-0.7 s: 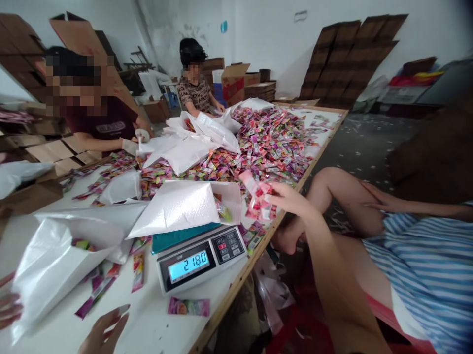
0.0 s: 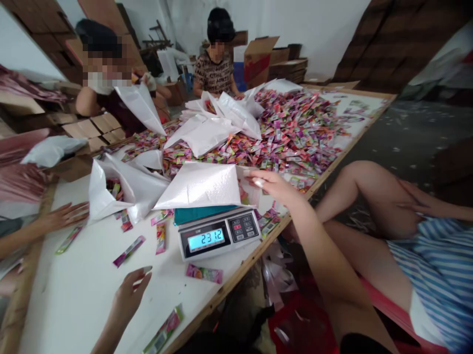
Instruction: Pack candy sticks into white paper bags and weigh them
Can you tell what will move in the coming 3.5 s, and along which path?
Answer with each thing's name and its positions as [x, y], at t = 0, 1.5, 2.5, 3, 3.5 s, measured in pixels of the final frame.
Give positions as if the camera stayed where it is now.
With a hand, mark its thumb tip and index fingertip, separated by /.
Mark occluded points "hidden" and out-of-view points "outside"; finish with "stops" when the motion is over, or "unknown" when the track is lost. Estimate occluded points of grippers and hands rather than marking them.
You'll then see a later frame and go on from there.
white padded bag: [205, 187] [205, 187] [205, 187] [199, 178] outside
pink candy stick: hidden [246, 187] [299, 134] hidden hidden
left hand: [151, 274]/[148, 272] [144, 219]/[144, 216] [141, 224]/[140, 221] unknown
right hand: [252, 181]/[244, 174] [249, 194]/[248, 193] [305, 145]/[305, 146] [205, 163]/[209, 159] outside

